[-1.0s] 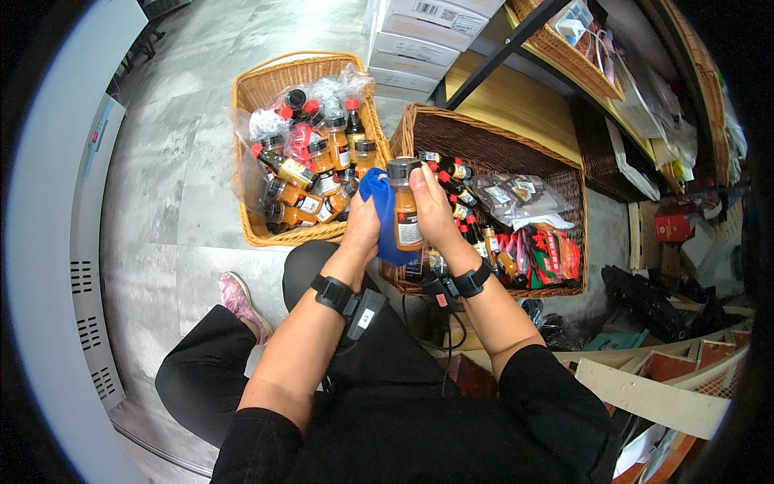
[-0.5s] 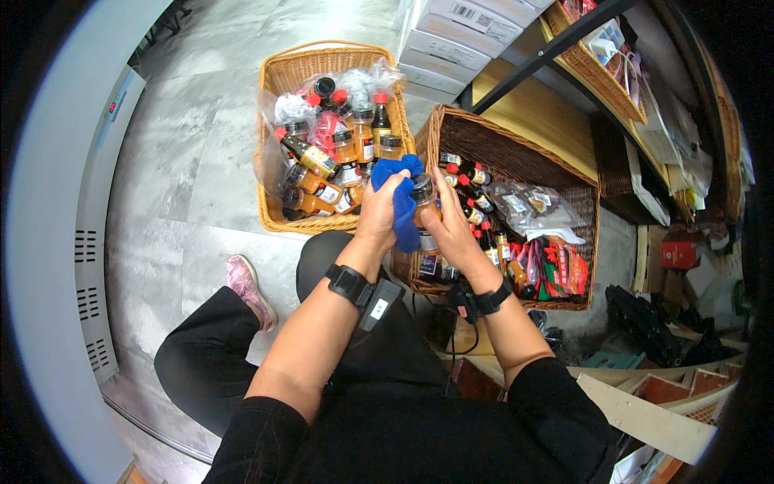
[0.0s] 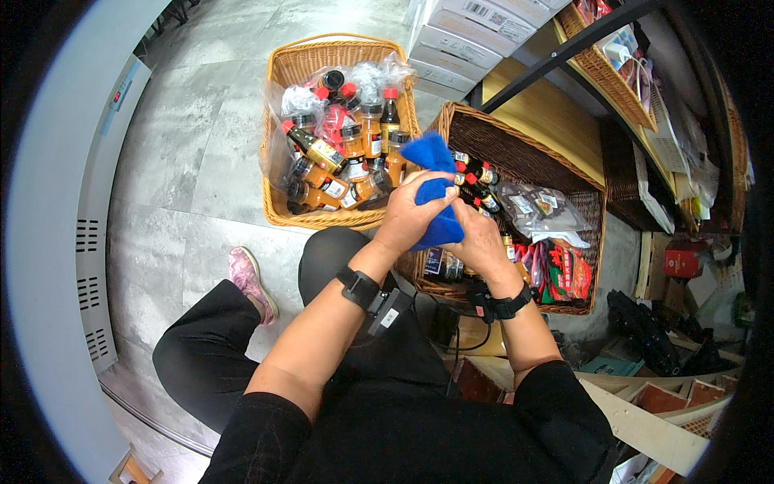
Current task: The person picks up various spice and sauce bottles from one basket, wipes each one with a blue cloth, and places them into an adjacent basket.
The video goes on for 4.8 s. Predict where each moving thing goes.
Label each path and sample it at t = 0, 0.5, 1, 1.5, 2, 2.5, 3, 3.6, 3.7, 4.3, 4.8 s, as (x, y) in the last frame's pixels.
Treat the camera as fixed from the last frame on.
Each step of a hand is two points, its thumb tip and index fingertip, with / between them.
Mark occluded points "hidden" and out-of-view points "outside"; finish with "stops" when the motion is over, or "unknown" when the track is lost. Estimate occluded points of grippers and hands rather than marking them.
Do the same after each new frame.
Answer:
orange spice jar with dark lid: (439, 222) (447, 231) (442, 200) (441, 181) (441, 176) (336, 160) (315, 190) (310, 197) stops
blue cloth: (435, 194) (420, 225) (415, 213) (426, 218) (419, 217) (427, 239) (415, 252) (405, 230) (412, 227) (435, 226) (437, 227)
left hand: (452, 190)/(448, 174) (436, 175)/(443, 189) (410, 164)/(432, 185) (429, 174)/(444, 184) (419, 167)/(437, 174) (436, 208)/(441, 206) (421, 210)/(416, 211) (409, 201)/(415, 199) (417, 198)/(422, 197) (440, 202)/(446, 203) (441, 204)/(446, 204)
right hand: (439, 235)/(449, 201) (439, 253)/(452, 226) (440, 200)/(449, 200) (450, 166)/(445, 150) (447, 156)/(443, 128) (348, 172)/(330, 137) (322, 198)/(297, 181) (401, 119)/(394, 112) (478, 130)/(471, 125) (531, 222)/(534, 218) (519, 218)/(523, 217)

